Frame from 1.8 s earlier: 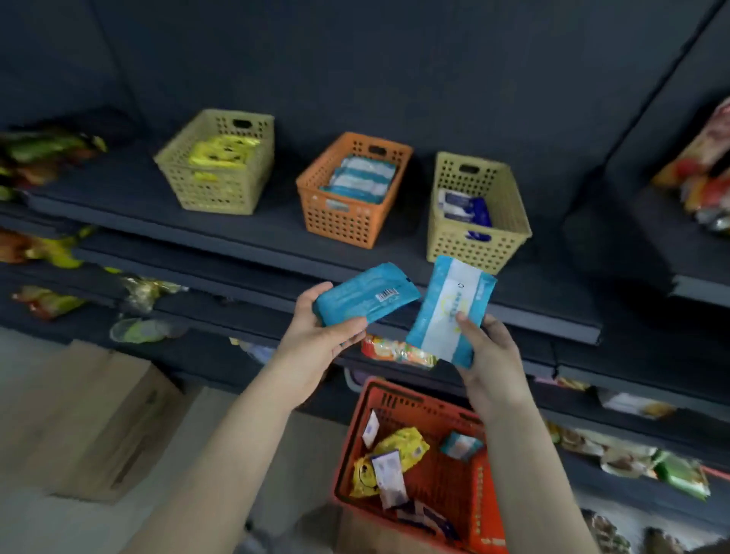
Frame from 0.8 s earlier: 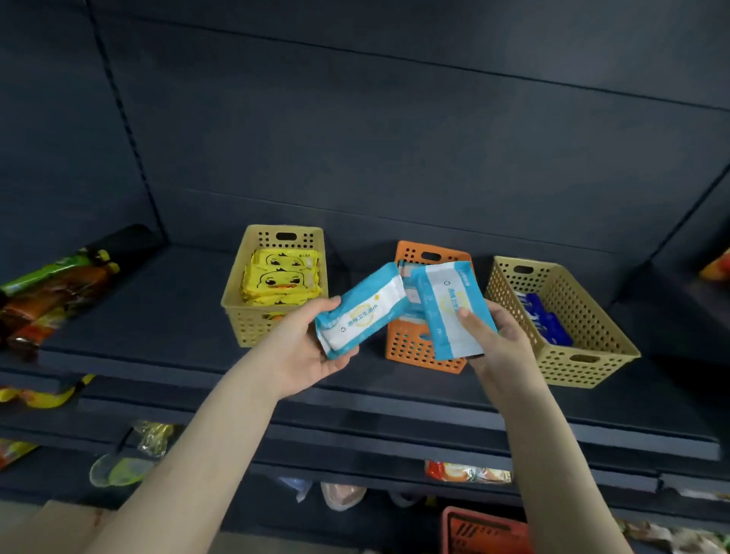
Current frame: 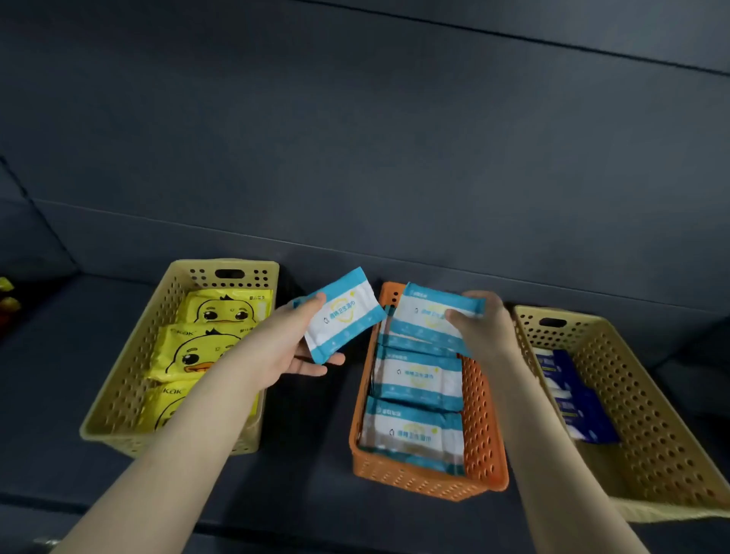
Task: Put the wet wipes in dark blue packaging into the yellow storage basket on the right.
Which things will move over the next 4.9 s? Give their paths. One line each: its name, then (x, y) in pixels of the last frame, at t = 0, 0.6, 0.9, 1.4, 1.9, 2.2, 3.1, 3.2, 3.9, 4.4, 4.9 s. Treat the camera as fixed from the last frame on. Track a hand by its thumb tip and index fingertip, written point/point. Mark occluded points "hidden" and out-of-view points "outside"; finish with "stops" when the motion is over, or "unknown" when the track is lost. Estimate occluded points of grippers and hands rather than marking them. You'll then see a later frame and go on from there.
teal and white wipes pack: (435, 318) (418, 330) stops
teal and white wipes pack: (339, 314) (337, 296) (339, 292) (439, 356) (411, 373) (409, 370) (427, 379) stops
left hand: (325, 294)/(334, 309) (318, 279)/(329, 290) (316, 277)/(329, 287) (379, 312)/(377, 296) (376, 330)/(380, 300) (377, 331)/(382, 302) outside outside outside outside outside
right hand: (449, 309)/(464, 296) (426, 323)/(438, 308) (427, 313)/(430, 310) (451, 352)/(476, 333) (425, 374)/(431, 351) (428, 373)/(437, 347) outside outside outside outside outside

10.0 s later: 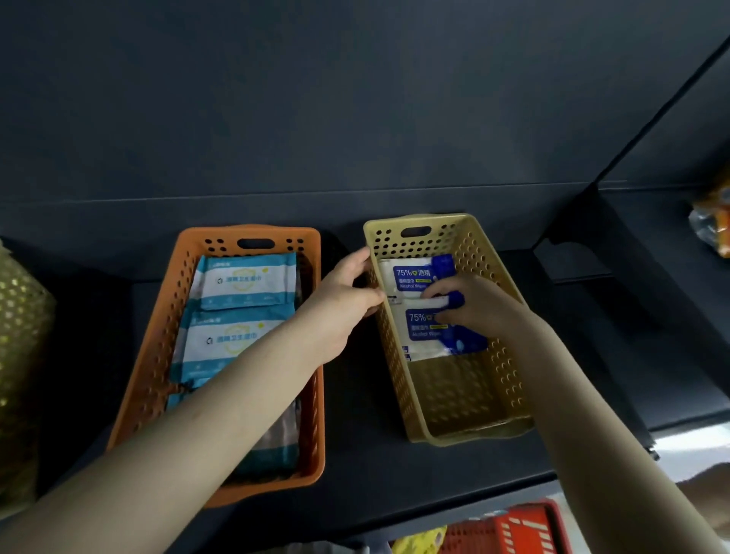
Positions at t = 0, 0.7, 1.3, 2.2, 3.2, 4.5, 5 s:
left hand: (382, 295)/(373, 244) (381, 296)/(376, 246) (295, 358)/(317, 342) outside outside outside outside
right hand: (434, 316)/(420, 296) (420, 325)/(415, 300) (460, 365)/(462, 327) outside outside outside outside

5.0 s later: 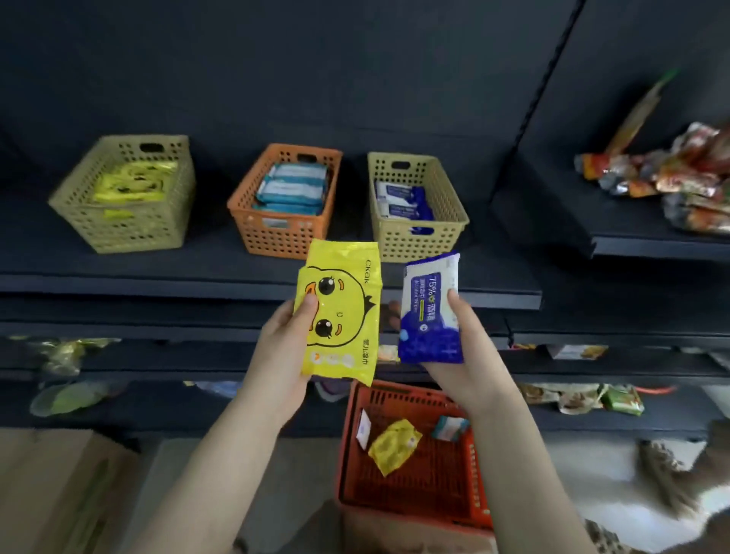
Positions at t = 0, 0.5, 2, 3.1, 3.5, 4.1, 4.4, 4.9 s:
dark blue alcohol wipes pack: (431, 308) (285, 272) (398, 188) stops
yellow duck wipes pack: (339, 310) (180, 261) (317, 173) (136, 139) (150, 144) (162, 174) stops
left hand: (315, 295)/(328, 293) (156, 240)/(171, 241) (303, 149)/(315, 157) (78, 96)/(102, 114) (78, 113)/(90, 118) (96, 131)/(102, 129) stops
right hand: (445, 295)/(419, 297) (277, 274)/(300, 261) (397, 185)/(407, 181) (165, 118)/(161, 138) (159, 103)/(164, 123) (150, 149)/(177, 144) (126, 166)/(138, 156) (135, 161)/(151, 148)

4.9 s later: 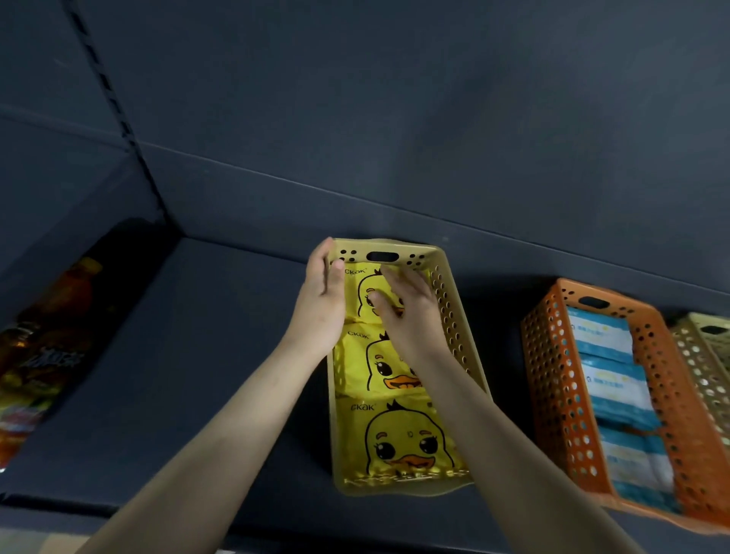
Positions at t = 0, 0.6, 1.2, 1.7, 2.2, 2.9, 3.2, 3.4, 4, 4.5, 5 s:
yellow duck wipes pack: (386, 294) (407, 309) stops
yellow duck wipes pack: hidden outside outside outside outside outside outside outside outside outside (638, 433)
left hand: (340, 257)/(331, 234) (446, 308)/(426, 277) outside outside outside outside outside outside outside outside (616, 403)/(595, 394)
right hand: (370, 290)/(383, 259) (625, 368)/(623, 334) outside outside outside outside outside outside outside outside outside

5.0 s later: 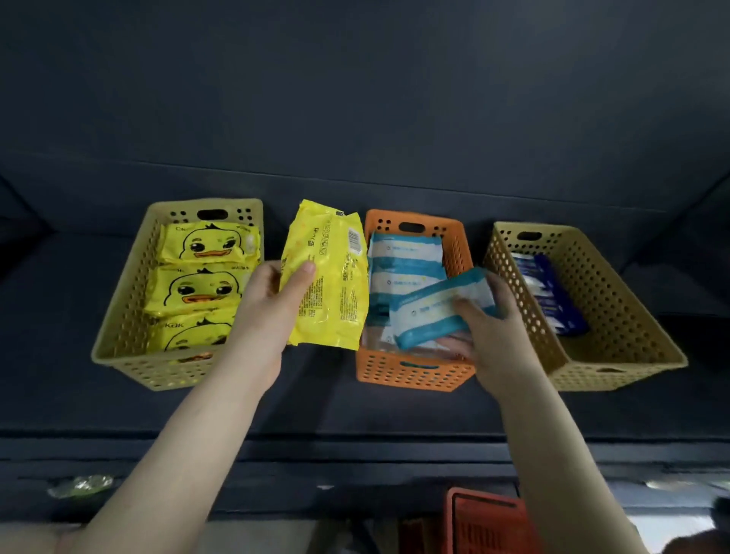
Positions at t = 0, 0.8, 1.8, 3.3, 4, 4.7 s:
yellow duck wipes pack: (325, 275) (331, 255) (206, 260) (199, 324) (204, 333) (207, 338)
teal and white wipes pack: (443, 310) (401, 329) (411, 328) stops
left hand: (310, 257)/(306, 258) (318, 239)/(317, 243) (152, 166)/(175, 180) (166, 210)/(186, 215) (204, 282)/(202, 240) (210, 270)/(205, 236)
right hand: (454, 296)/(472, 269) (406, 324)/(427, 303) (186, 208)/(197, 242) (201, 293)/(221, 273) (193, 297)/(194, 304) (197, 307)/(203, 307)

